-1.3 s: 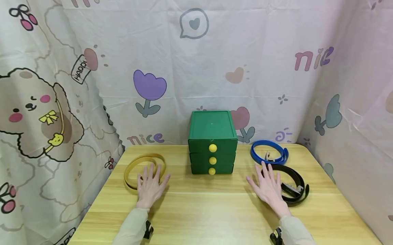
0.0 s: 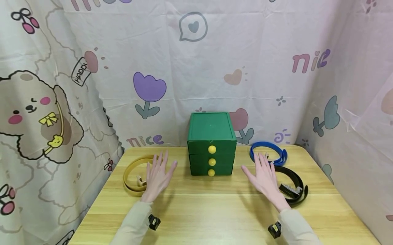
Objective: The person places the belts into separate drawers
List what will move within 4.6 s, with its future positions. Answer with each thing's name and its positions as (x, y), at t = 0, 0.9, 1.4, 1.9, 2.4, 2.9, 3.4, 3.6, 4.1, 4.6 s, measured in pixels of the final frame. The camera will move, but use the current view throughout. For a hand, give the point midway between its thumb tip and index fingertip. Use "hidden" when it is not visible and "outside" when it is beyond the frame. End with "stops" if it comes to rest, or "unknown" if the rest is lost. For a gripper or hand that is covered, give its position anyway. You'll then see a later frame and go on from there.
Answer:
left hand: (166, 158) (175, 143) (181, 138) (183, 137) stops
right hand: (246, 160) (237, 158) (228, 157) (221, 157) (215, 154) (209, 152) stops

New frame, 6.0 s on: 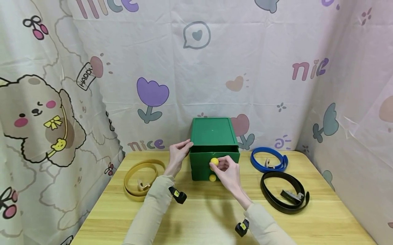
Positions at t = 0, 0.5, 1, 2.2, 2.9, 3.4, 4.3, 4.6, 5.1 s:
green top drawer with yellow knob: (214, 157) (215, 159) (215, 161) (215, 165) (216, 167) (215, 168) (216, 170) stops
right hand: (210, 165) (211, 169) (211, 172) (212, 180) (212, 185) (212, 187) (212, 191) stops

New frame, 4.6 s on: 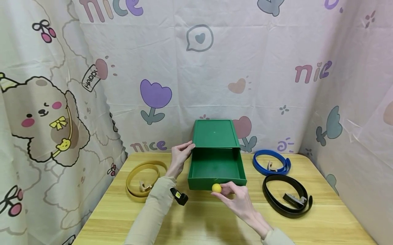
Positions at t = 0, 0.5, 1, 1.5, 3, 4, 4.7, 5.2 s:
right hand: (213, 194) (214, 196) (214, 196) (215, 196) (290, 199) (294, 205) (292, 211) (294, 209)

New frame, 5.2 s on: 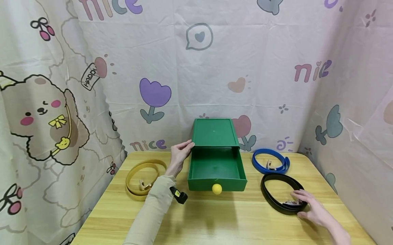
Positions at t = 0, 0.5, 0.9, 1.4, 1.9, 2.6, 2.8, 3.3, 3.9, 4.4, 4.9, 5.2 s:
coiled black belt: (284, 194) (283, 193) (284, 193) (283, 193) (284, 193) (287, 185) (287, 182) (285, 169) (276, 157) (268, 151) (253, 151) (242, 154)
right hand: (292, 208) (293, 211) (292, 212) (290, 211) (292, 212) (294, 204) (294, 200) (293, 185) (284, 172) (276, 164) (259, 164) (249, 166)

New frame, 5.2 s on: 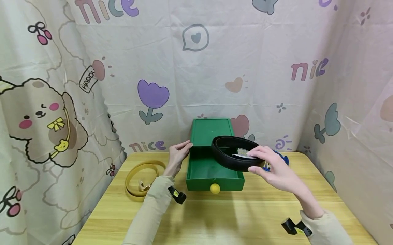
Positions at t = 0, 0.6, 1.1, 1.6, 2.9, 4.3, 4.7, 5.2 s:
coiled black belt: (237, 153) (224, 158) (216, 162) (213, 163) (213, 166) stops
right hand: (245, 166) (230, 169) (221, 173) (217, 172) (213, 174) (216, 178) (216, 178) (213, 174)

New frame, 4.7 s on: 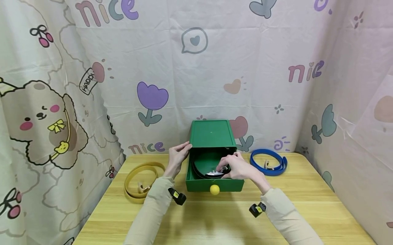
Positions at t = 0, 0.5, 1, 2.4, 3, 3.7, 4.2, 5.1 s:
right hand: (215, 178) (213, 174) (212, 168) (213, 190) (211, 193) (210, 194) (210, 193) (210, 190)

